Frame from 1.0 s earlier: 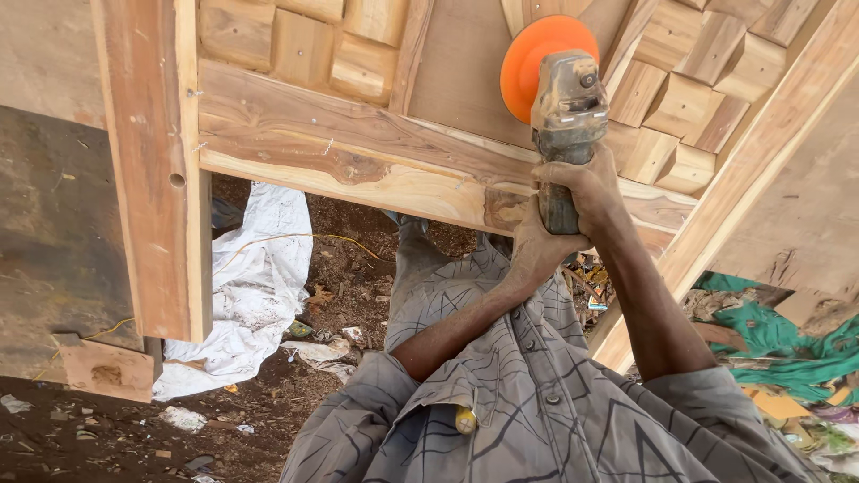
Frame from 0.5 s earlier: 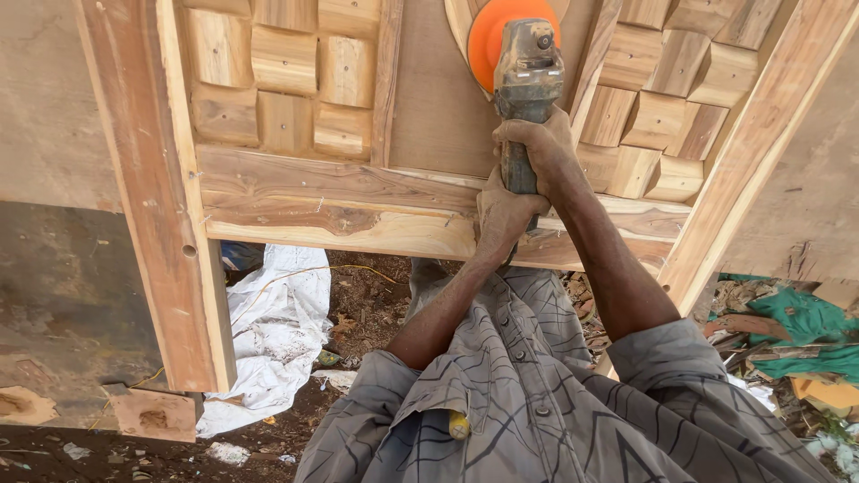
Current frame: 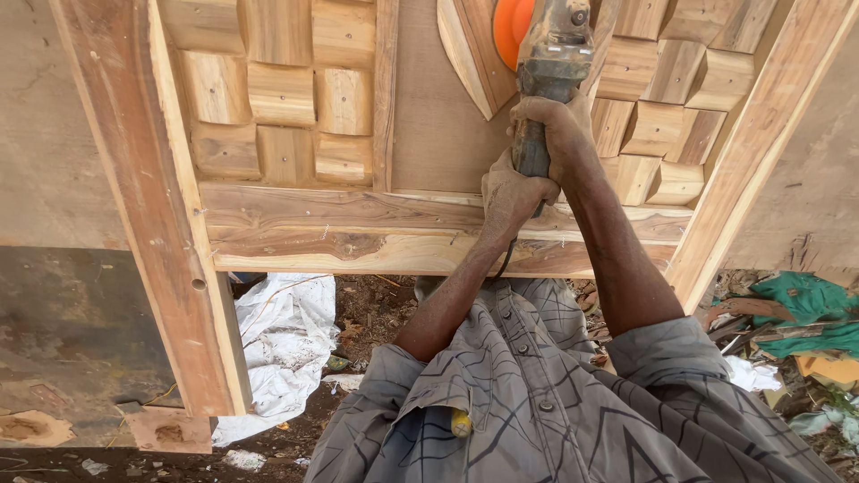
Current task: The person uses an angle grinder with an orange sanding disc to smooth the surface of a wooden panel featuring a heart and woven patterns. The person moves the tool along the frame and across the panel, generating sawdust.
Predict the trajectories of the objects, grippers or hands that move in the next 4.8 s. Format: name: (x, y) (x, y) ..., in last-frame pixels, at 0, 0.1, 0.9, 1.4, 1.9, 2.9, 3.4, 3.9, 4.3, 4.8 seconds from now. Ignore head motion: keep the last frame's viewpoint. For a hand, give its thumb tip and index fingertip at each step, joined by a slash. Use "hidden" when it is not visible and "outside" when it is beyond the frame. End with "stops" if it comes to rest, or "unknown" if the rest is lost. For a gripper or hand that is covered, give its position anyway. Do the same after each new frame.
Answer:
angle grinder with orange sanding disc: (549, 70) (548, 69) (530, 50) (546, 53) (477, 82) (533, 140) (476, 92) (541, 40) (489, 41) (526, 90)
left hand: (551, 194)/(532, 165) (552, 189)/(535, 159) (545, 175)/(529, 155) (552, 176)/(536, 156) (512, 193)/(499, 175) (555, 240)/(539, 219) (519, 198)/(508, 181) (555, 158)/(540, 142) (527, 153)/(515, 139) (546, 206)/(532, 188)
right hand: (520, 110)/(519, 96) (519, 109)/(520, 95) (508, 92)/(506, 86) (519, 93)/(520, 83) (459, 125)/(460, 117) (512, 180)/(513, 164) (463, 137)/(465, 124) (520, 76)/(515, 70) (475, 84)/(474, 82) (507, 135)/(506, 123)

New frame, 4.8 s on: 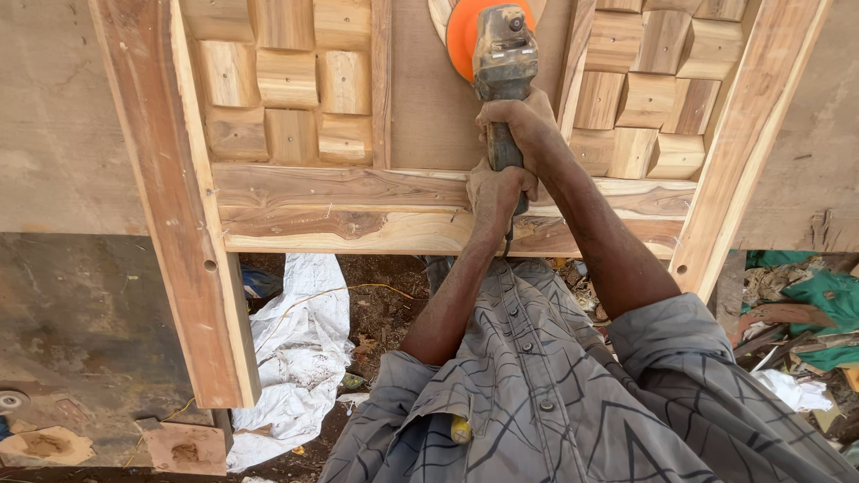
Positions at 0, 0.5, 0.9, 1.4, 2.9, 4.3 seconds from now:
angle grinder with orange sanding disc: (503, 76) (498, 121) (465, 75) (525, 31) (487, 11) outside
left hand: (531, 188)/(517, 174) (529, 220)/(520, 210) (516, 182)/(500, 172) (545, 155)/(528, 144) (525, 129)/(511, 121) (329, 314)/(324, 325)
right hand: (487, 117)/(487, 109) (481, 156)/(481, 147) (452, 121)/(455, 111) (507, 74)/(504, 72) (473, 51)/(475, 53) outside

